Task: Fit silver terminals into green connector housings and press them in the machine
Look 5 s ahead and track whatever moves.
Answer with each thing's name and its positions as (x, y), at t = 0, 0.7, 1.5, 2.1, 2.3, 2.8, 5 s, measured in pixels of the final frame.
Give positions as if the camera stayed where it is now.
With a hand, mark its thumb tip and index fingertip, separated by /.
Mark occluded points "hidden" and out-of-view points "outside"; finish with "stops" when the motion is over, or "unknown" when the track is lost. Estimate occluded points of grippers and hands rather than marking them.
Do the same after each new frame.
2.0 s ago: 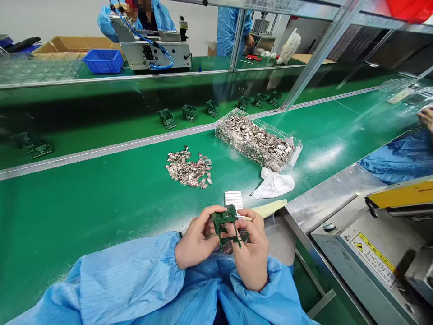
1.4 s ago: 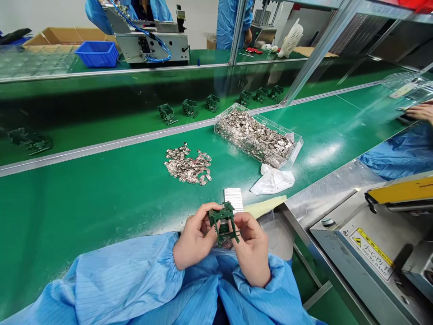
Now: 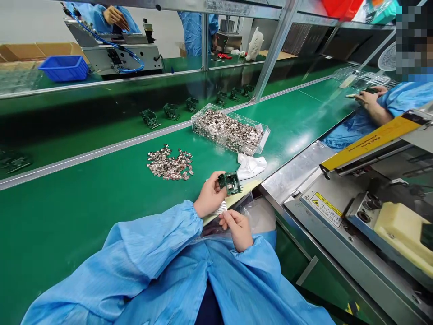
green connector housing: (229, 183) (233, 189) (226, 187) (233, 193) (231, 192) outside hidden
green connector housing: (428, 237) (428, 237) (428, 237) (428, 237) (428, 237) (428, 237) (138, 119)
left hand: (236, 187)/(227, 176) (237, 193)/(232, 181) (229, 189)/(225, 179) (228, 197)/(230, 187) (227, 196)/(228, 184) (361, 234)/(374, 211) (146, 118)/(129, 111)
right hand: (223, 212)/(217, 219) (222, 217)/(215, 223) (240, 208)/(237, 207) (230, 192)/(233, 198) (234, 195)/(240, 190) outside unknown

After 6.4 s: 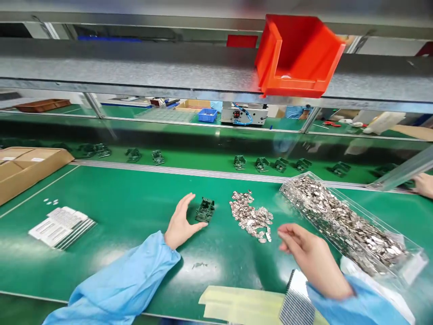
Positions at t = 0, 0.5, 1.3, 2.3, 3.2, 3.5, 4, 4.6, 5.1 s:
green connector housing: (205, 210) (231, 239) (270, 298) outside (331, 306) (329, 310) outside outside outside
small silver terminal: (279, 231) (286, 291) hidden hidden hidden hidden hidden hidden hidden
left hand: (203, 220)/(194, 194) (233, 249)/(230, 227) (265, 305)/(269, 281) outside/(298, 320) (329, 313)/(327, 287) (327, 314)/(326, 290) outside/(334, 305) outside/(334, 310) outside/(336, 315)
right hand: (279, 230)/(277, 234) (292, 293)/(295, 294) (273, 302)/(285, 303) outside outside outside outside outside outside

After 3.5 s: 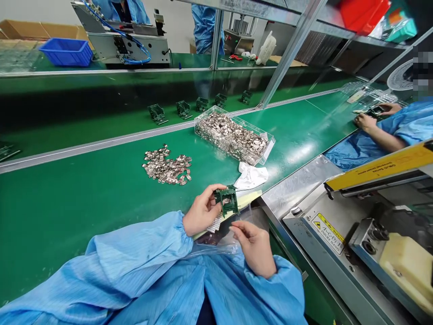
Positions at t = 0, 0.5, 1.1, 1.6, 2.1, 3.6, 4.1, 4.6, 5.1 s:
green connector housing: hidden hidden hidden hidden outside (307, 242) (292, 215) (127, 115) (143, 118)
green connector housing: (227, 200) (230, 205) (231, 210) (235, 214) (282, 268) outside hidden hidden hidden
left hand: (226, 203)/(226, 189) (227, 210)/(229, 195) (225, 212)/(229, 197) (226, 216)/(230, 200) (265, 260)/(285, 240) (304, 258)/(311, 233) (283, 236)/(299, 207) (132, 118)/(114, 108) (48, 138)/outside
right hand: (231, 228)/(229, 228) (232, 209)/(231, 209) (231, 210)/(232, 211) (236, 214)/(237, 210) (290, 308)/(299, 255) unknown

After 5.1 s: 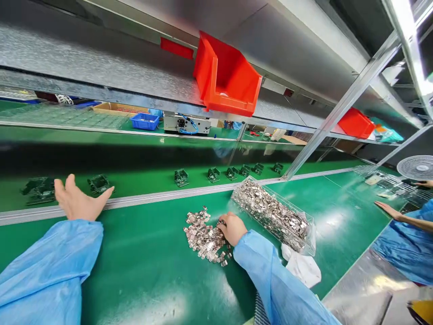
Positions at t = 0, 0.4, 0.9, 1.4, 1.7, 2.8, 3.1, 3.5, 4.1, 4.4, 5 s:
green connector housing: (99, 184) (99, 188) (144, 261) (236, 297) outside outside outside (280, 302) (289, 306) (287, 306) outside
small silver terminal: hidden hidden (254, 267) outside outside hidden hidden hidden hidden hidden hidden
left hand: (115, 188)/(74, 175) (113, 187)/(89, 180) (150, 275)/(130, 234) (241, 321)/(221, 274) outside/(260, 304) outside/(262, 321) outside (280, 312)/(271, 286) (285, 312)/(281, 287) (286, 312)/(277, 285) outside/(291, 307)
right hand: (220, 224)/(219, 222) (226, 226)/(222, 225) (254, 265)/(250, 261) outside/(278, 322) outside outside outside outside outside outside outside

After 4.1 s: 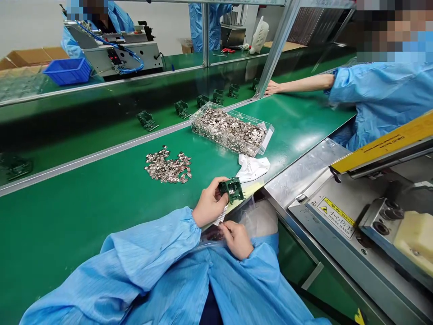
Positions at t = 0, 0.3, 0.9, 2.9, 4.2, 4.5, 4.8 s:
green connector housing: hidden hidden hidden (303, 217) (140, 124) stops
green connector housing: (231, 190) (227, 190) (234, 199) outside hidden hidden hidden
green connector housing: (17, 167) (17, 167) (17, 167) (17, 167) (17, 167) (31, 153) (35, 155)
left hand: (230, 194)/(229, 181) (227, 194)/(225, 181) (228, 202)/(231, 190) (316, 238)/(326, 213) (106, 139)/(73, 127) (51, 151)/(10, 151) (51, 155)/(18, 151)
right hand: (220, 224)/(221, 236) (236, 215)/(234, 218) (233, 197)/(235, 203) unknown

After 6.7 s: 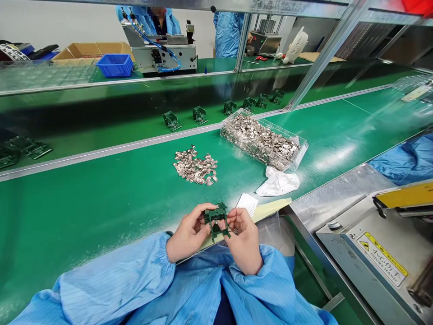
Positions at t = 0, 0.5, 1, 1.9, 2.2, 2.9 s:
green connector housing: (216, 221) (213, 225) (216, 228) (259, 206) (260, 209) (261, 212)
left hand: (215, 225)/(217, 211) (213, 223)/(214, 212) (215, 228)/(215, 216) (265, 210)/(256, 196) (260, 210)/(258, 198) (258, 213)/(259, 201)
right hand: (219, 221)/(226, 218) (217, 224)/(225, 218) (225, 228)/(232, 229) (243, 237)/(239, 249) (268, 234)/(265, 235) (262, 211)/(264, 216)

